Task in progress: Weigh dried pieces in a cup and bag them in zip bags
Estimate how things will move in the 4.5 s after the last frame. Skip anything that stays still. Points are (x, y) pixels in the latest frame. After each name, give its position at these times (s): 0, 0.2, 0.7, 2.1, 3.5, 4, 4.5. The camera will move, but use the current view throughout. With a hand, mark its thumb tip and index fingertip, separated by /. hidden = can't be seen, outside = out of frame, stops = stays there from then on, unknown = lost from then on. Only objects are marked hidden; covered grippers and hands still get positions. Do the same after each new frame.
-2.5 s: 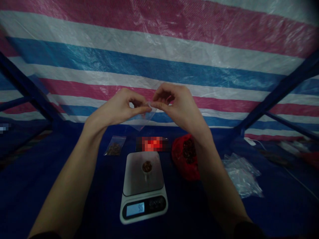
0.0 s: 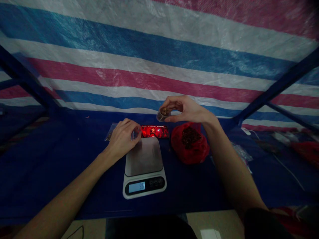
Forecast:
small clear plastic cup: (162, 114) (156, 121) (149, 127) (165, 135) hidden hidden hidden
small clear zip bag: (135, 135) (136, 134) (138, 134) (135, 134) (159, 152) (158, 156) (157, 156)
left hand: (139, 131)/(139, 132) (142, 131)/(142, 132) (144, 134)/(143, 133) (140, 123)/(137, 122) (158, 139)/(154, 142) (160, 143)/(159, 146) (158, 141)/(156, 149)
right hand: (165, 123)/(161, 113) (158, 129)/(151, 120) (149, 136)/(144, 127) (165, 139)/(167, 139) (164, 140)/(166, 149) (162, 143)/(162, 151) (162, 146)/(164, 154)

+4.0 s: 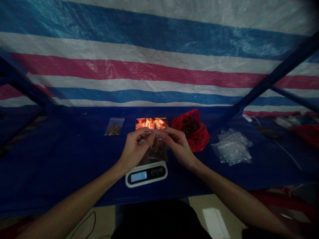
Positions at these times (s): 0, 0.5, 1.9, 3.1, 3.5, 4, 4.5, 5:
small clear zip bag: (156, 147) (155, 147) (269, 154) hidden hidden hidden hidden hidden
left hand: (158, 134)/(157, 137) (156, 132)/(154, 140) (127, 114)/(133, 123) (113, 116)/(111, 106) (121, 116)/(120, 107) (125, 119)/(124, 108) stops
right hand: (159, 134)/(160, 142) (159, 137)/(163, 145) (268, 131)/(262, 131) (182, 133)/(174, 136) (170, 137)/(167, 136) (171, 138)/(169, 138) (171, 133)/(169, 135) (184, 129)/(180, 124)

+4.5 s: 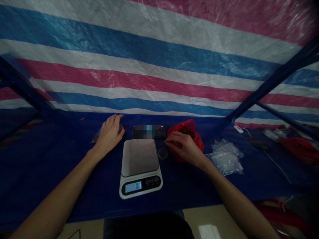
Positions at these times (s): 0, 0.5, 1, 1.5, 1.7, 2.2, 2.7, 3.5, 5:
left hand: (123, 126)/(123, 116) (123, 127)/(124, 117) (125, 127)/(127, 120) (125, 128)/(128, 120) (126, 128)/(128, 121) (126, 129)/(129, 124) (126, 129)/(129, 126) stops
right hand: (168, 142)/(166, 144) (180, 138)/(176, 133) (183, 130)/(178, 130) (175, 135)/(170, 133) (164, 148)/(160, 146) (161, 153)/(156, 151) (162, 154)/(157, 151) (172, 149)/(169, 152) (181, 139)/(176, 138)

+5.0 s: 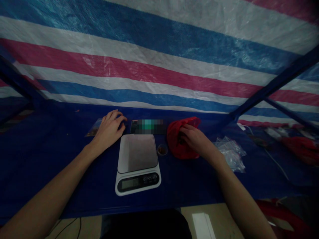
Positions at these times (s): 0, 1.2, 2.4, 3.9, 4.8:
right hand: (182, 135)/(177, 134) (164, 149)/(159, 153) (182, 130)/(175, 129) (161, 149)/(156, 151) (168, 147)/(163, 146)

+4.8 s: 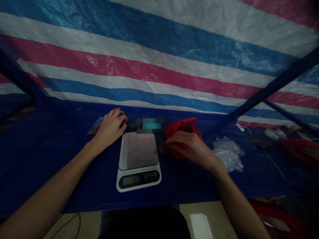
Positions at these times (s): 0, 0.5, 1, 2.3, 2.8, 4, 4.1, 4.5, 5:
small clear plastic cup: (163, 149) (163, 149) (163, 149) (163, 149) (162, 149) (163, 149) (163, 151) (164, 155) (164, 157)
right hand: (169, 146)/(164, 144) (169, 145)/(161, 148) (172, 155)/(169, 158) (166, 138)/(162, 138) (164, 142)/(159, 143) (163, 142)/(157, 145) (164, 142)/(157, 147) (161, 149)/(158, 150) (168, 147)/(168, 147)

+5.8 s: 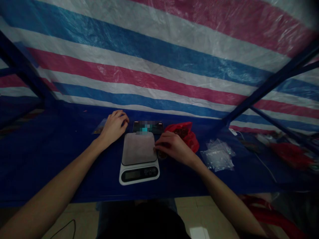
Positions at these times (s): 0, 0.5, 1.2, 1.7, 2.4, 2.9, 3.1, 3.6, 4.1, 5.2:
small clear plastic cup: (162, 155) (162, 155) (162, 155) (162, 155) (162, 155) (162, 155) (162, 155) (161, 150) (142, 147) (141, 146)
right hand: (155, 147)/(154, 146) (166, 147)/(166, 147) (165, 151)/(163, 152) (170, 172)/(166, 168) (170, 155)/(166, 155) (164, 191)/(159, 193) (162, 189)/(157, 190) (162, 154)/(156, 142) (141, 150)/(135, 133) (163, 143)/(155, 140)

